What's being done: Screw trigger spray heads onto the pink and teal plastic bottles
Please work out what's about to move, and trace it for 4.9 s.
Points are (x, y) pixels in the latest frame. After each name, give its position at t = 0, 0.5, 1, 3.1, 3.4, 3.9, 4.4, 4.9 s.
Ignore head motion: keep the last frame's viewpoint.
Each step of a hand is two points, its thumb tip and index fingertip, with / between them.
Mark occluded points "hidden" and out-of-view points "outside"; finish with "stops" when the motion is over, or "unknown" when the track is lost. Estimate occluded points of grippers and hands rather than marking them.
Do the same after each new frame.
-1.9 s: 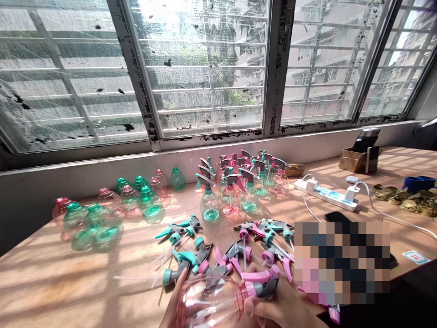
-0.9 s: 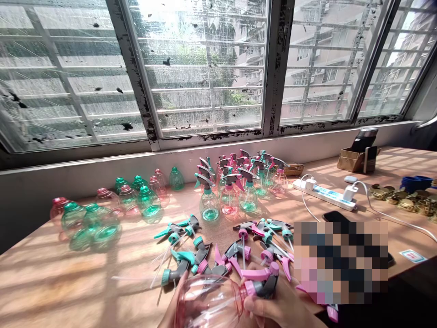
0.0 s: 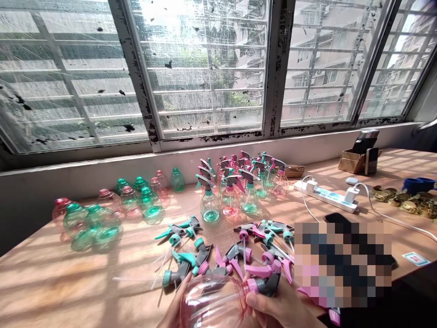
left hand: (189, 259)/(200, 258) (191, 263)/(192, 260) (181, 271)/(199, 260) (196, 268)/(206, 260) (191, 264)/(202, 259) (194, 279)/(203, 260) (193, 265)/(202, 257) (189, 269)/(199, 254)
right hand: (245, 295)/(254, 315) (244, 313)/(245, 303) (244, 312)/(248, 304) (242, 312)/(241, 296) (243, 312)/(240, 291) (243, 311)/(251, 312) (242, 310)/(252, 312) (242, 305)/(257, 315)

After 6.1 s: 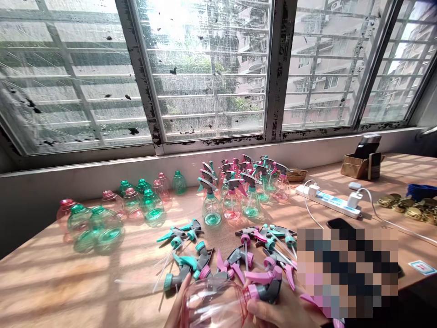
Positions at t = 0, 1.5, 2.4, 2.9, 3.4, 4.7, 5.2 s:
left hand: (192, 263)/(205, 260) (191, 271)/(198, 262) (195, 272)/(205, 262) (194, 269)/(205, 257) (194, 267)/(209, 260) (190, 285)/(199, 265) unknown
right hand: (247, 306)/(248, 316) (248, 303)/(247, 303) (246, 306)/(247, 298) (245, 307)/(249, 310) (246, 311)/(251, 310) (249, 306)/(251, 297) (247, 317)/(251, 306)

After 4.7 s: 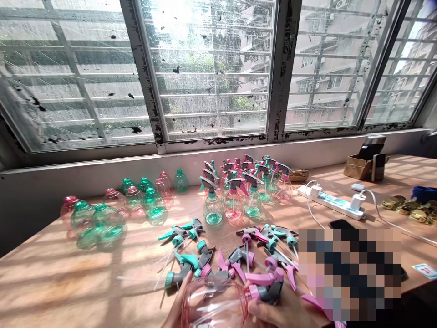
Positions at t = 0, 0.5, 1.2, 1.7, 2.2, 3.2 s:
right hand: (249, 305)/(251, 296) (247, 315)/(251, 305) (248, 310)/(251, 302) (246, 316)/(250, 306) (245, 318)/(253, 313) (245, 320)/(246, 303)

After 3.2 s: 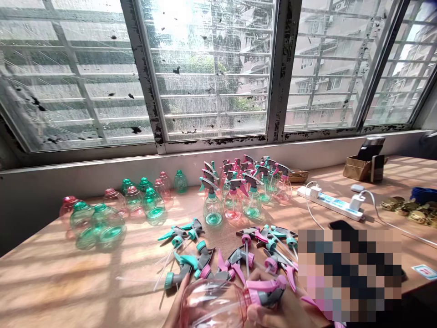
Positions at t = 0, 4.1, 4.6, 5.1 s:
right hand: (245, 321)/(246, 304) (248, 307)/(249, 297) (249, 307)/(247, 293) (245, 308)/(249, 298)

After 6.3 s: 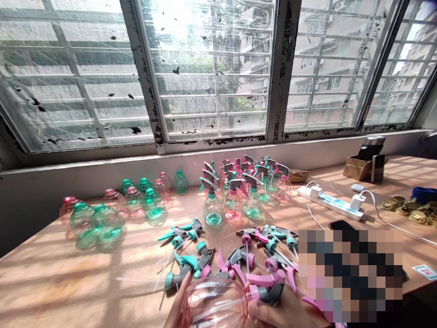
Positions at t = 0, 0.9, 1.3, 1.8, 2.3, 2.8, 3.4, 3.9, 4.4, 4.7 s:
left hand: (181, 287)/(193, 262) (194, 268)/(209, 259) (189, 271)/(199, 260) (190, 283)/(202, 260) (187, 286)/(195, 259) (187, 270)/(203, 265) (194, 263)/(211, 258) (186, 271)/(203, 259) unknown

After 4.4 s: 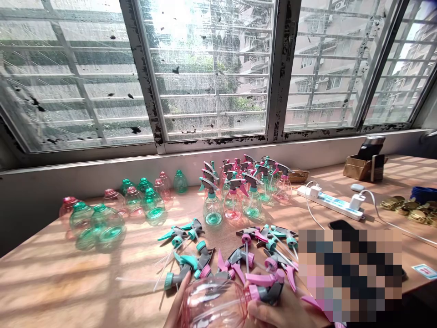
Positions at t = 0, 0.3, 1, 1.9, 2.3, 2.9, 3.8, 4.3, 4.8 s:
right hand: (247, 309)/(248, 300) (249, 309)/(252, 296) (249, 309)/(249, 289) (246, 312)/(251, 301) (247, 309)/(248, 296) (246, 308)/(250, 298) (245, 311)/(251, 297) (247, 309)/(251, 299) (247, 304)/(255, 310)

